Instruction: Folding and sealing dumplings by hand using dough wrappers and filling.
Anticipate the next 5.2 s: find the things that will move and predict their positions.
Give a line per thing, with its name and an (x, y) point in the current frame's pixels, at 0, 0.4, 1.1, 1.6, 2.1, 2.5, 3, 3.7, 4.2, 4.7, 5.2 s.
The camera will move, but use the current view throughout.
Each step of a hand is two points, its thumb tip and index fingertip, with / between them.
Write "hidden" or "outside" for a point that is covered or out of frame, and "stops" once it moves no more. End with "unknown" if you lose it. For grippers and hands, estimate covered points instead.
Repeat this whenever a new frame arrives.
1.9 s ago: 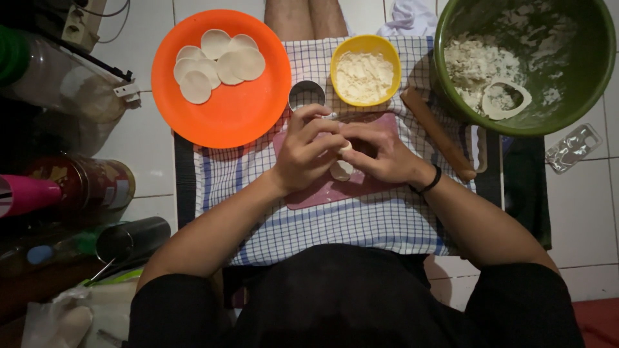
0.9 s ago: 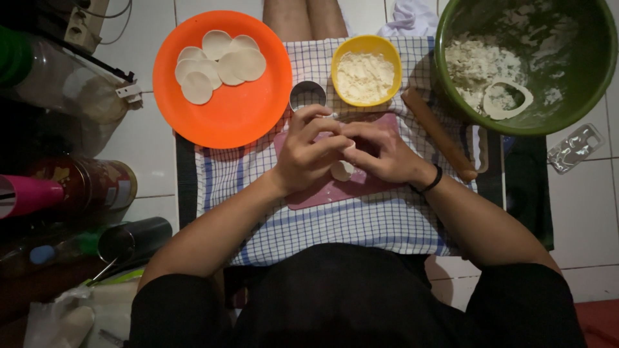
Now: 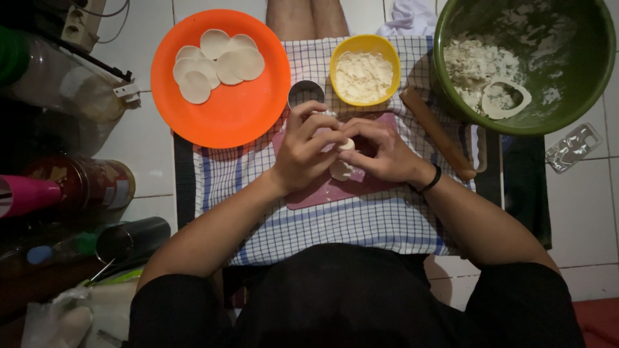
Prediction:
left hand: (347, 141)/(348, 139) (347, 139)/(348, 139) (349, 142)/(352, 138) (346, 140)/(352, 140) (345, 142)/(350, 141) (348, 141)/(349, 141) (346, 140)/(345, 140) (344, 138)/(347, 140) (350, 146)/(351, 139) (351, 147)/(353, 142) (354, 164)/(351, 142)

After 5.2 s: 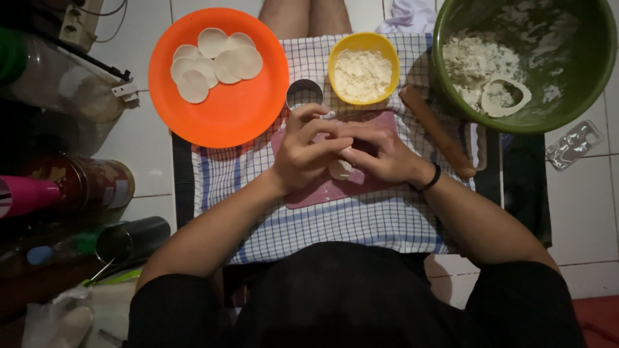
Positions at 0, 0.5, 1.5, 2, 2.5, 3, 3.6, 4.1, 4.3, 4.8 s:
left hand: (354, 163)/(352, 142) (350, 147)/(348, 137) (349, 147)/(356, 141) (349, 146)/(357, 139) (352, 150)/(358, 139) (350, 150)/(358, 141) (352, 152)/(358, 145) (356, 154)/(359, 145) (352, 153)/(357, 145) (350, 151)/(359, 147)
right hand: (341, 153)/(331, 144) (344, 152)/(335, 138) (338, 157)/(343, 146) (341, 155)/(344, 143) (343, 154)/(338, 151) (344, 155)/(332, 147) (339, 160)/(335, 149) (341, 159)/(333, 147) (339, 162)/(340, 148) (341, 162)/(338, 152)

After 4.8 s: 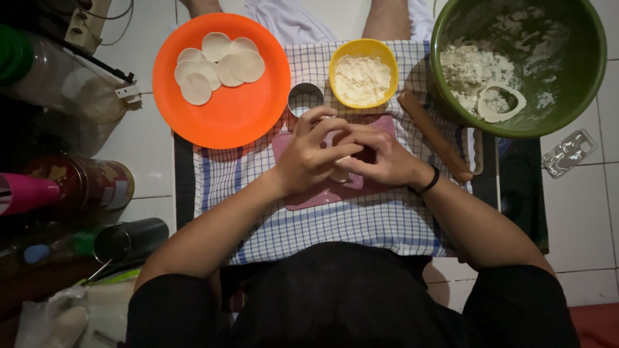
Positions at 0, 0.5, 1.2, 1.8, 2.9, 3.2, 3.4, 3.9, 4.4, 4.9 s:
left hand: (351, 152)/(360, 148) (354, 155)/(360, 147) (351, 158)/(359, 151) (358, 164)/(360, 152) (353, 159)/(359, 151) (351, 155)/(359, 149) (352, 154)/(357, 148) (354, 158)/(353, 148) (354, 158)/(353, 147) (349, 157)/(354, 148)
right hand: (341, 163)/(339, 153) (338, 163)/(333, 152) (339, 169)/(338, 152) (340, 172)/(338, 154) (340, 164)/(334, 142) stops

